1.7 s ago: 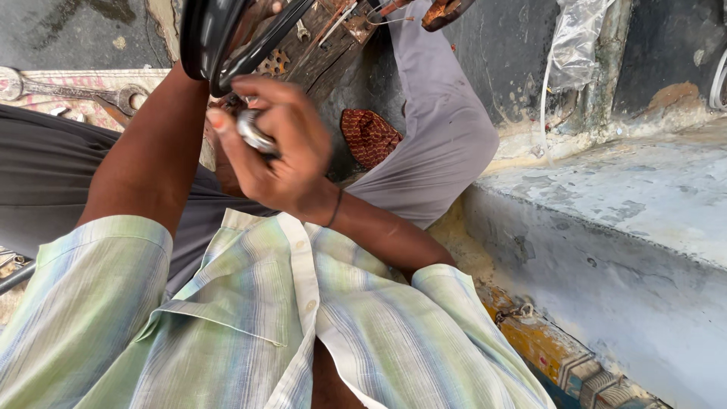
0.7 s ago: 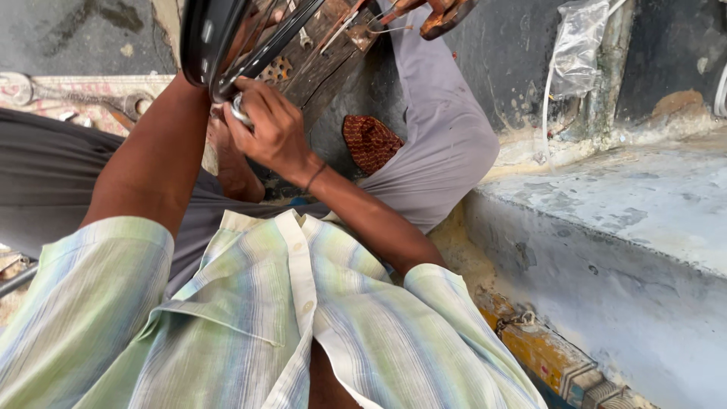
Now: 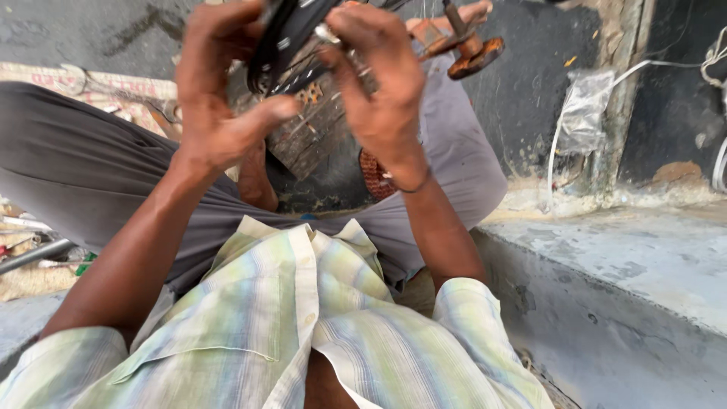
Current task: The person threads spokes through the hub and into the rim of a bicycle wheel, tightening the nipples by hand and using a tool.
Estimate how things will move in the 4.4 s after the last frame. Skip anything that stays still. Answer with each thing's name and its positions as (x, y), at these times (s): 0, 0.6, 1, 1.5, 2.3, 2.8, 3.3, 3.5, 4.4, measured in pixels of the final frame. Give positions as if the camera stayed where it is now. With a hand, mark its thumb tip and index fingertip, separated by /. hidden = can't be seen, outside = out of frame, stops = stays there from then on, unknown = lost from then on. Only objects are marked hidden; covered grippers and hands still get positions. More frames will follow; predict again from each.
black spoked bicycle wheel: (304, 40) outside outside outside outside outside outside outside outside
round silver spoke wrench: (328, 35) outside outside hidden hidden outside outside outside outside
left hand: (273, 85)/(251, 25) (353, 42)/outside (349, 46)/outside (351, 53)/outside (364, 57)/outside (357, 48)/outside (362, 54)/outside (338, 10)/outside (370, 28)/outside
right hand: (317, 57)/(330, 21) (381, 24)/(393, 0) (384, 14)/outside (363, 26)/outside (353, 26)/outside outside (343, 28)/outside outside outside

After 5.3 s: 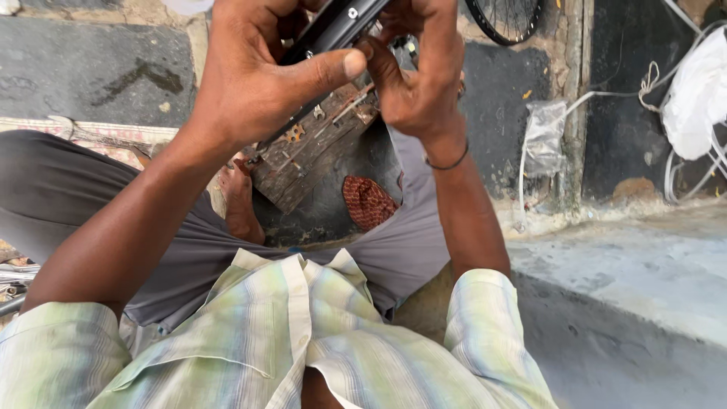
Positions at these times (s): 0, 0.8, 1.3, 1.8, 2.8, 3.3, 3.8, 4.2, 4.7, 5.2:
black spoked bicycle wheel: (335, 40) (361, 40) (368, 39) hidden (284, 97) (306, 97) (308, 90) (283, 98) (296, 86) (347, 58)
round silver spoke wrench: hidden hidden hidden (456, 72) (326, 104) (326, 103) (326, 103) (328, 102) (336, 93) (357, 71)
left hand: (359, 67)/(345, 27) (367, 78)/(357, 28) (380, 73)/(369, 25) unknown
right hand: (356, 45)/outside (380, 42)/outside (360, 60)/(397, 35) (456, 94)/(453, 85) (320, 112)/(326, 104) (320, 112)/(325, 105) (321, 111)/(327, 103) (324, 109)/(329, 101) (295, 111)/(303, 92) (329, 81)/(322, 33)

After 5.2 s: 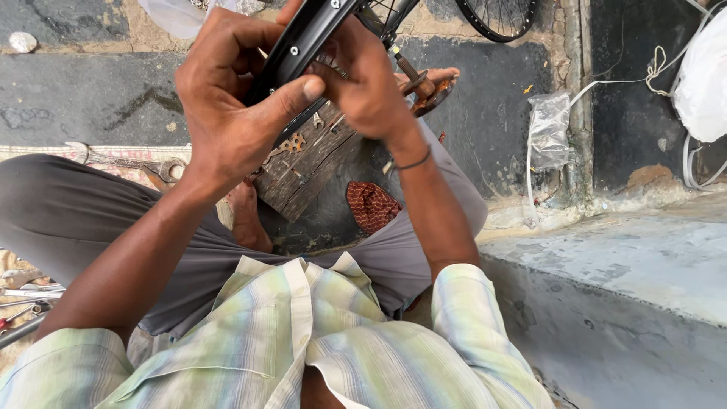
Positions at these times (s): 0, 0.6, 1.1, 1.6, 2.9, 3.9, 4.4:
black spoked bicycle wheel: (312, 48) (329, 40) (323, 52) (322, 45) hidden (265, 119) (267, 117)
round silver spoke wrench: (327, 61) hidden hidden hidden hidden (327, 113) (325, 112)
left hand: (322, 83)/(289, 44) (337, 91)/(304, 4) (333, 80)/(307, 15) (340, 76)/(320, 8) unknown
right hand: (300, 74)/(288, 28) (342, 45)/(353, 26) (316, 59)/(309, 18) (319, 64)/(344, 24) (400, 90)/(395, 99) (321, 119)/(339, 142) (319, 119)/(337, 143)

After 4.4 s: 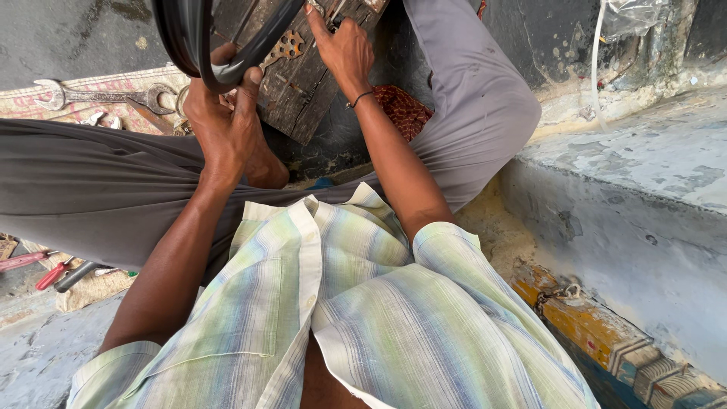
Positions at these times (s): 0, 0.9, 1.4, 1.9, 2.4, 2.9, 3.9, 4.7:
black spoked bicycle wheel: (222, 34) (224, 33) (225, 33) (202, 8) outside outside outside outside
round silver spoke wrench: (315, 8) (314, 5) (315, 7) (249, 32) hidden hidden hidden hidden
right hand: (309, 20)/(337, 51) (309, 19)/(338, 50) (311, 21)/(340, 51) (254, 46)/(264, 19) (189, 6)/outside outside outside outside

